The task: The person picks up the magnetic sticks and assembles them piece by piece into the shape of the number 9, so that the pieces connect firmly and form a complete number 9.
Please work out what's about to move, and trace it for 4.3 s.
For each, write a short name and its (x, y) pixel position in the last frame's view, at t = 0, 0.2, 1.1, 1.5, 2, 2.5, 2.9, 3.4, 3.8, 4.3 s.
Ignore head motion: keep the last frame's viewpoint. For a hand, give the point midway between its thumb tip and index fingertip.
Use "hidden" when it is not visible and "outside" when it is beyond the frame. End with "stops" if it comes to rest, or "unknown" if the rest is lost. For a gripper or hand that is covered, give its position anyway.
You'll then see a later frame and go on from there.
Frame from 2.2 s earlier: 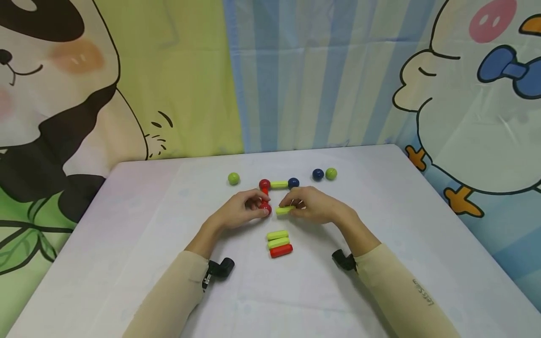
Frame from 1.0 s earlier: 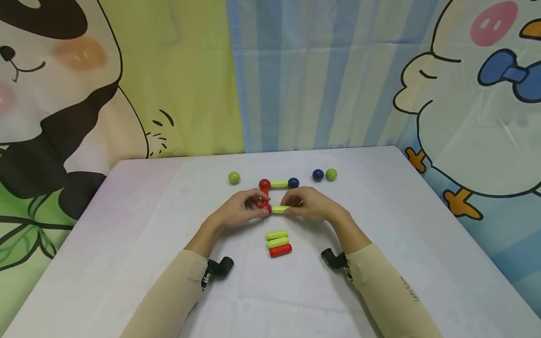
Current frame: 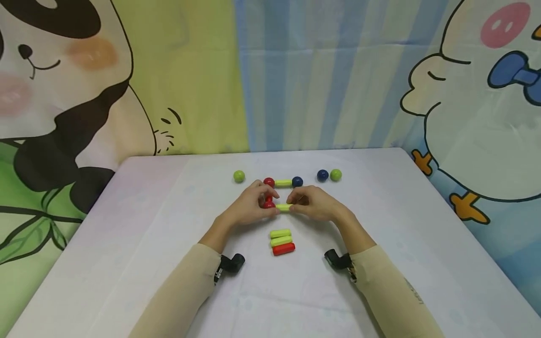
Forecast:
yellow-green magnetic stick: (281, 233) (281, 233) (281, 233) (281, 233) (281, 233) (286, 233) (290, 232) (298, 228) stops
right hand: (287, 208) (288, 207) (285, 209) (280, 223) (278, 233) (284, 234) (288, 234) (295, 229) (293, 231) (288, 208)

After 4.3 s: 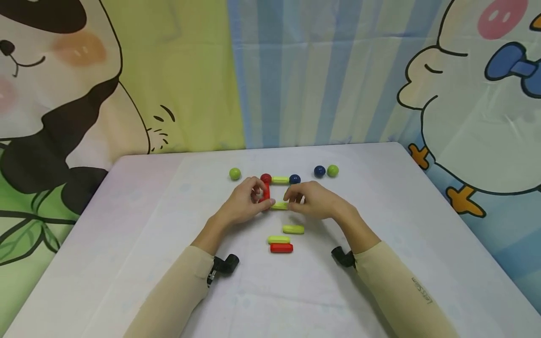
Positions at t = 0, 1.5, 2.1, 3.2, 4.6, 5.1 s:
yellow-green magnetic stick: (293, 229) (293, 229) (293, 229) (293, 229) (296, 229) (296, 207)
left hand: (266, 198) (261, 208) (262, 205) (275, 208) stops
right hand: (285, 206) (268, 194) (267, 193) (285, 197) (293, 230) (295, 209)

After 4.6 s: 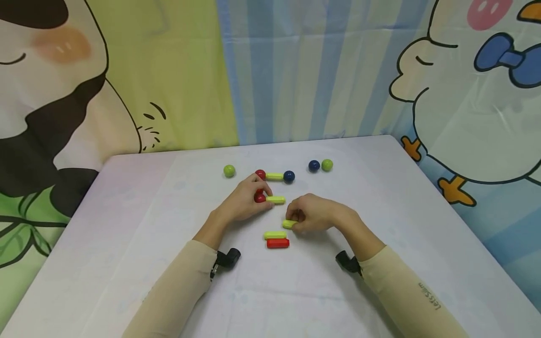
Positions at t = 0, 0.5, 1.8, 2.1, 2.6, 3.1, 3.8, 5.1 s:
yellow-green magnetic stick: (292, 224) (291, 202) (289, 186) stops
dark blue magnetic ball: (314, 166) (314, 166) (314, 166) (314, 166) (314, 166) (314, 166) (314, 166) (311, 181)
right hand: (289, 226) (290, 205) (289, 186) (288, 185) (286, 184) (287, 184) (296, 167) (307, 180)

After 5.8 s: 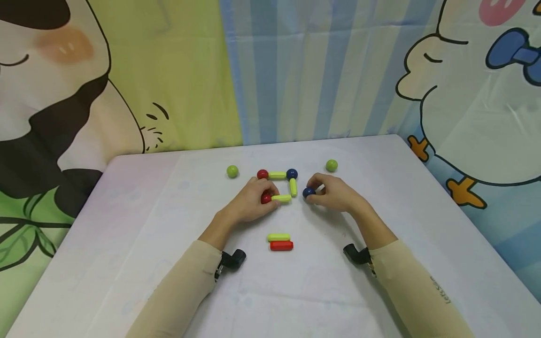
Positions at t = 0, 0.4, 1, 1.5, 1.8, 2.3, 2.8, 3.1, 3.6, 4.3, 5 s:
dark blue magnetic ball: (309, 193) (303, 197) (298, 199) stops
left hand: (276, 201) (276, 201) (276, 202) (276, 202) (280, 202) (288, 204) (290, 204) (290, 203) (282, 202) (269, 202) (266, 198)
right hand: (305, 194) (301, 198) (296, 200) (297, 197) (297, 190) (295, 186) (293, 188) (294, 186) (295, 187) (293, 187) (279, 212)

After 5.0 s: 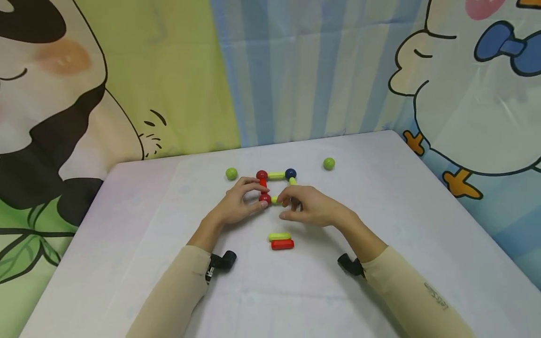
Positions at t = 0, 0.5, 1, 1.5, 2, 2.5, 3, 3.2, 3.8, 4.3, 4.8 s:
yellow-green magnetic stick: (280, 237) (280, 237) (280, 237) (284, 232) (285, 228) (295, 222) (301, 217) (303, 216) (300, 214) stops
right hand: (278, 211) (275, 227) (275, 235) (279, 236) (279, 232) (292, 222) (300, 216) (301, 215) (299, 212) (299, 210) (306, 191)

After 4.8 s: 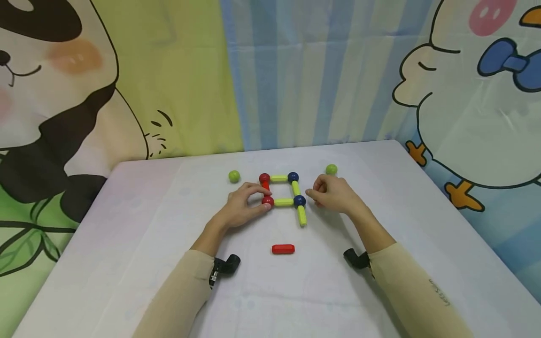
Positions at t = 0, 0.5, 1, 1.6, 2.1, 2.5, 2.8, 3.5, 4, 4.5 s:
green magnetic ball: (331, 170) (331, 170) (331, 170) (332, 173) (333, 181) (330, 188) (330, 197) (333, 210) (328, 221) (321, 229)
left hand: (268, 202) (268, 202) (268, 201) (269, 203) (275, 201) (284, 201) (294, 206) (302, 215) stops
right hand: (309, 195) (317, 173) (321, 168) (325, 174) (327, 180) (326, 187) (326, 195) (328, 210) (324, 223) (319, 231)

